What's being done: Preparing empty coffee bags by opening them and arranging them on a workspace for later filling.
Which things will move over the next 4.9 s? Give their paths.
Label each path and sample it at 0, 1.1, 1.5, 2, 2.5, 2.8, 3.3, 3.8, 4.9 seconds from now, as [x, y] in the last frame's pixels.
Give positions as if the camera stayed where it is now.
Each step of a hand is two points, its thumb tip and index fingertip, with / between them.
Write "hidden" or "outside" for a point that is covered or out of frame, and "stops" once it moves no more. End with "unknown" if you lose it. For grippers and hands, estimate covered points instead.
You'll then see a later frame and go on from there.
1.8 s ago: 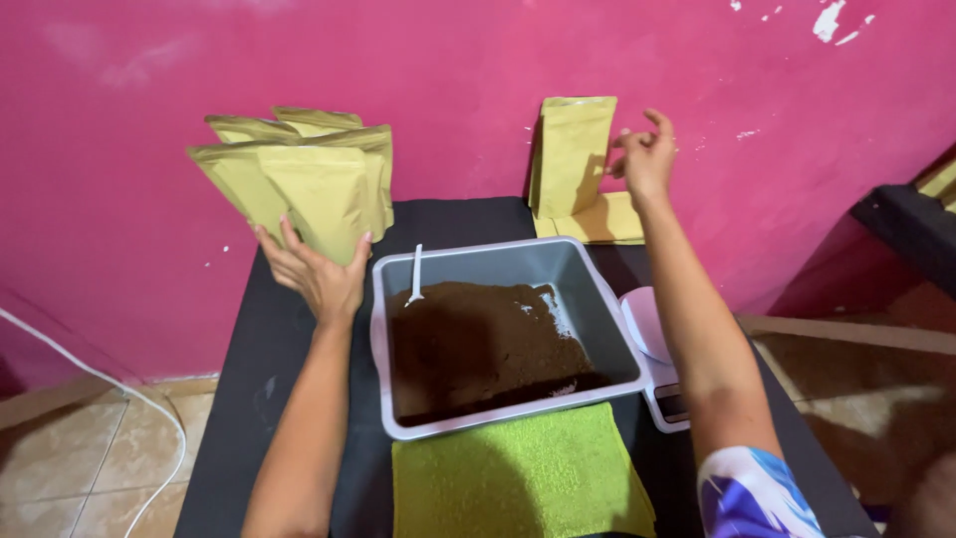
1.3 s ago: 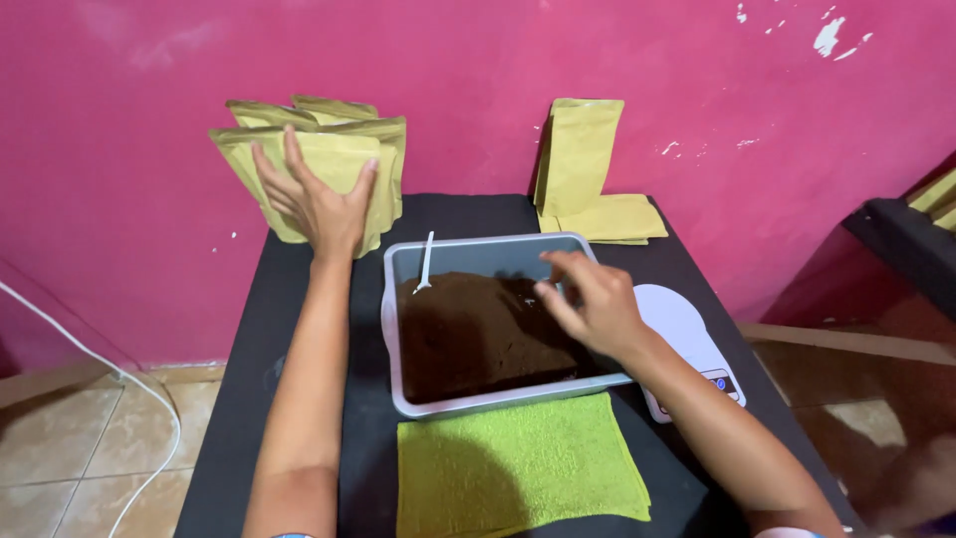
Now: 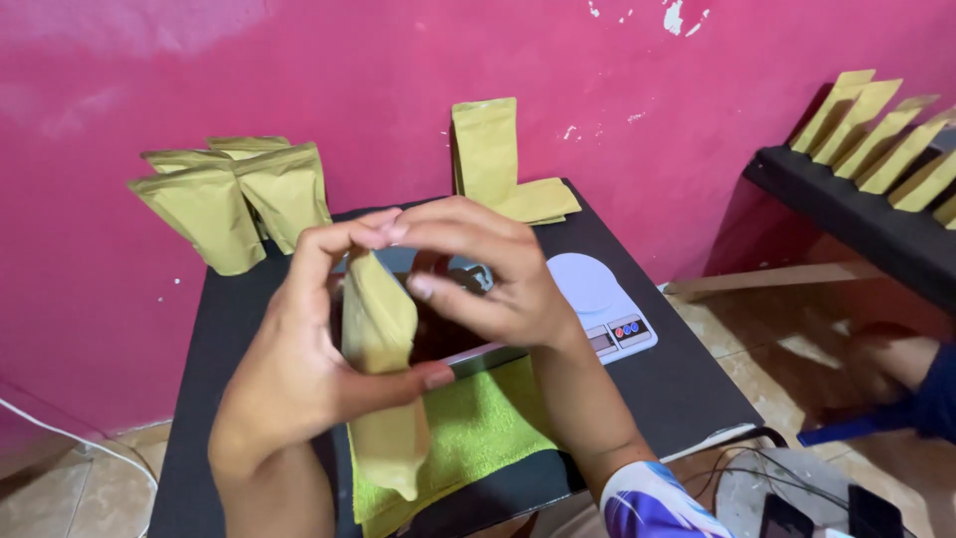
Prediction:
kraft stand-up pouch with foil lining: [384, 366] [421, 335] [425, 330] [458, 346] [454, 409] [469, 389] [446, 379] [452, 281] [456, 223]
left hand: [438, 382]/[375, 245] [475, 361]/[417, 239] [476, 381]/[432, 243] [420, 314]/[414, 299] [414, 345]/[415, 336] [425, 357]/[423, 355] [388, 346]/[386, 332] [485, 328]/[409, 181] [421, 246]/[382, 195]
right hand: [419, 279]/[399, 232] [430, 266]/[424, 255] [445, 267]/[441, 261] [458, 293]/[450, 289] [466, 329]/[451, 336] [463, 331]/[467, 353] [495, 304]/[496, 305] [488, 228]/[479, 235] [520, 261]/[491, 210]

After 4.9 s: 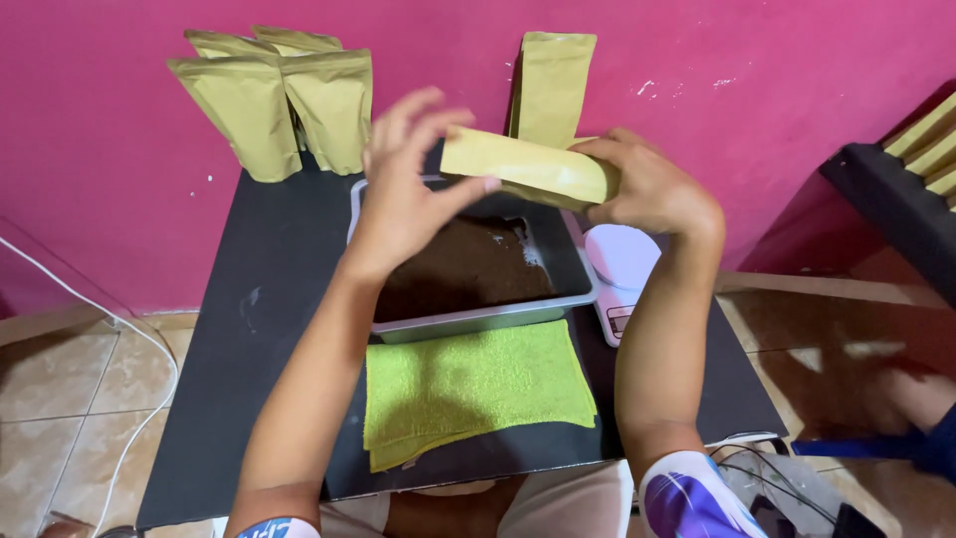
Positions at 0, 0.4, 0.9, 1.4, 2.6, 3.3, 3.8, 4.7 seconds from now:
kraft stand-up pouch with foil lining: [530, 167] [541, 190] [533, 193] [491, 190] [476, 229] [463, 200] [458, 185] [471, 184]
left hand: [496, 185]/[466, 120] [477, 223]/[484, 202] [458, 240]/[468, 217] [422, 224]/[434, 195] [515, 251]/[510, 185] [490, 210]/[476, 146] [487, 189]/[457, 127] [430, 129]/[429, 115]
right hand: [591, 221]/[571, 160] [594, 219]/[588, 159] [563, 208]/[576, 130] [505, 188]/[534, 126] [474, 208]/[511, 137] [475, 199]/[508, 129] [482, 181]/[505, 130] [539, 132]/[536, 130]

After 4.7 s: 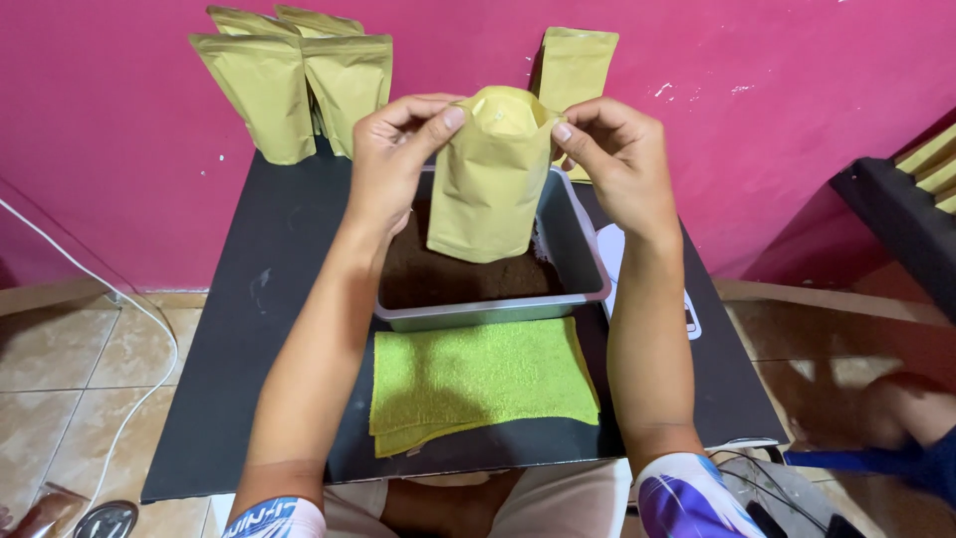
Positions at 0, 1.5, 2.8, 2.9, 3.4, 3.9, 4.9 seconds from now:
kraft stand-up pouch with foil lining: [490, 176] [494, 129] [498, 93] [503, 85] [510, 87] [491, 67] [500, 79]
left hand: [453, 119]/[453, 105] [448, 149]/[445, 131] [441, 162]/[439, 136] [439, 168]/[438, 140] [449, 172]/[448, 146] [430, 149]/[423, 124] [464, 156]/[458, 134]
right hand: [560, 128]/[558, 126] [549, 150]/[556, 137] [542, 161]/[551, 143] [546, 153]/[557, 141] [531, 160]/[541, 148] [540, 160]/[548, 143] [519, 162]/[520, 150]

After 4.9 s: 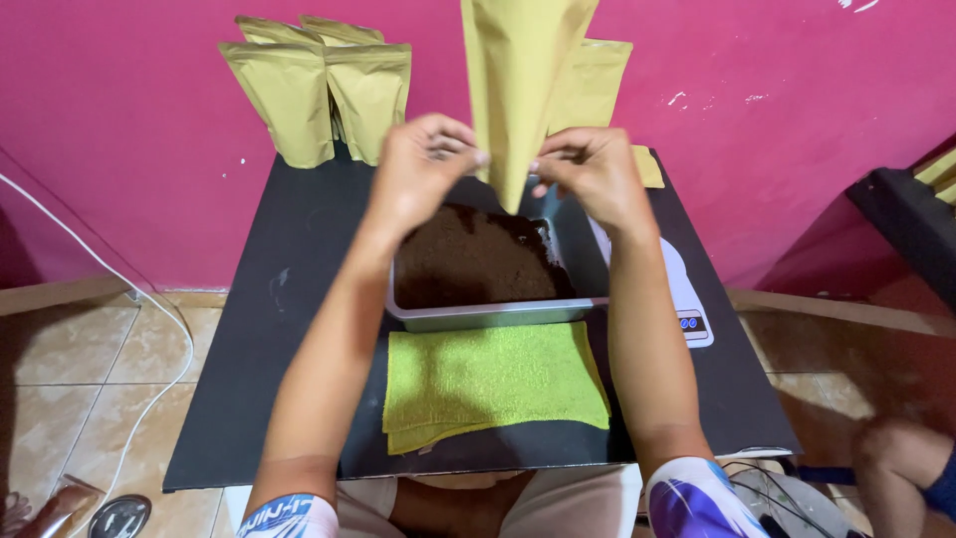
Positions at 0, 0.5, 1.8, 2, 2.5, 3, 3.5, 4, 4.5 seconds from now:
kraft stand-up pouch with foil lining: [518, 87] [522, 82] [513, 149] [507, 135] [504, 173] [507, 182] [507, 182] [500, 191] [495, 180]
left hand: [480, 161]/[476, 139] [454, 145]/[448, 121] [474, 152]/[476, 142] [454, 145]/[454, 135] [464, 146]/[460, 130] [482, 160]/[479, 145] [479, 155]/[476, 137] [481, 151]/[477, 133] [459, 137]/[455, 120]
right hand: [534, 168]/[536, 156] [551, 164]/[555, 157] [551, 161]/[560, 152] [561, 158]/[568, 149] [570, 155]/[578, 142] [552, 164]/[560, 158] [563, 161]/[572, 152] [556, 162]/[565, 157] [569, 152]/[576, 148]

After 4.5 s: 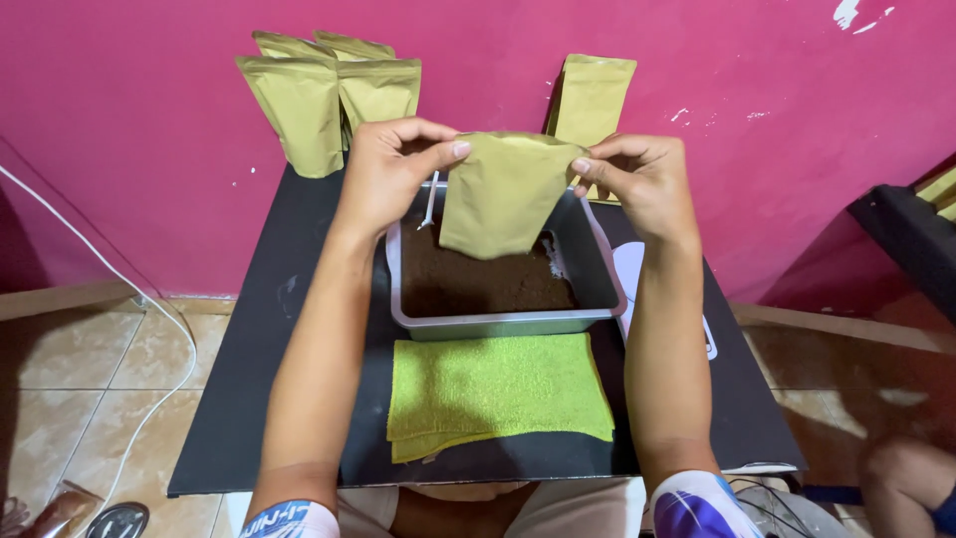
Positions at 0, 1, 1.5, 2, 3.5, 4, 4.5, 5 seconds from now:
kraft stand-up pouch with foil lining: [502, 193] [510, 198] [509, 204] [525, 190] [506, 190] [507, 213] [510, 179] [504, 166]
left hand: [468, 150]/[464, 135] [507, 213]/[513, 175] [489, 189]/[472, 186] [488, 156]/[484, 140] [453, 229]/[451, 217] [462, 246]/[461, 232] [458, 243]/[456, 227] [455, 240]/[449, 222]
right hand: [574, 166]/[581, 162] [558, 183]/[563, 176] [553, 177]/[557, 176] [597, 153]/[605, 151] [544, 234]/[542, 221] [532, 252]/[531, 241] [544, 238]/[545, 222] [538, 245]/[535, 236]

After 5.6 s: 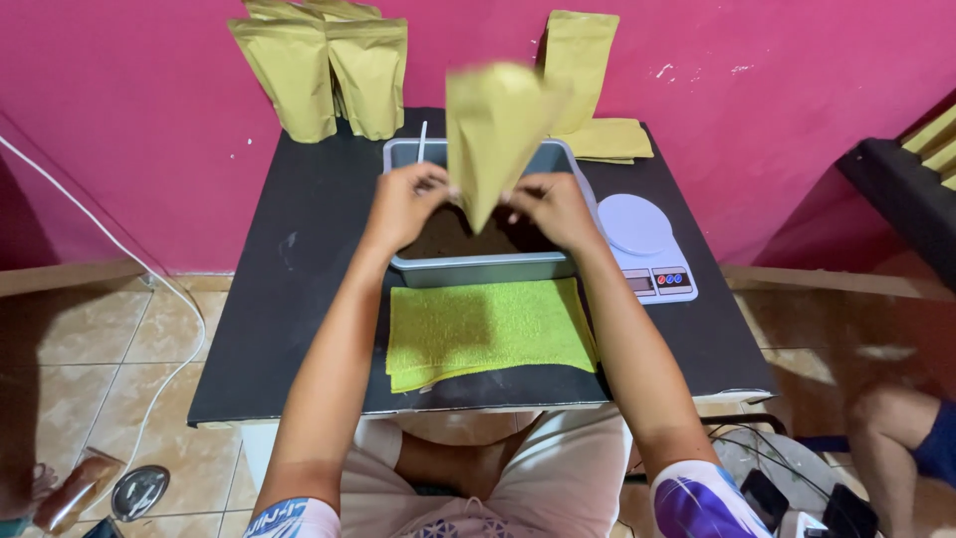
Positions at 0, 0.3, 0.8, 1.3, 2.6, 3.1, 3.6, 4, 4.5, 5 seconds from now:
kraft stand-up pouch with foil lining: [493, 142] [500, 100] [533, 86] [494, 106] [490, 105] [486, 134] [484, 150] [489, 163] [496, 146] [492, 162]
left hand: [451, 193]/[449, 180] [433, 167]/[430, 156] [459, 209]/[462, 190] [447, 185]/[447, 173] [441, 173]/[438, 167] [456, 192]/[454, 192] [451, 179]/[448, 172] [469, 188]/[463, 197] [467, 178]/[462, 183] [461, 170]/[459, 174]
right hand: [511, 199]/[506, 196] [534, 173]/[528, 169] [541, 172]/[537, 172] [528, 183]/[525, 184] [526, 177]/[523, 174] [518, 179]/[513, 175] [526, 174]/[522, 165] [524, 174]/[516, 178] [539, 168]/[531, 164] [535, 181]/[532, 163]

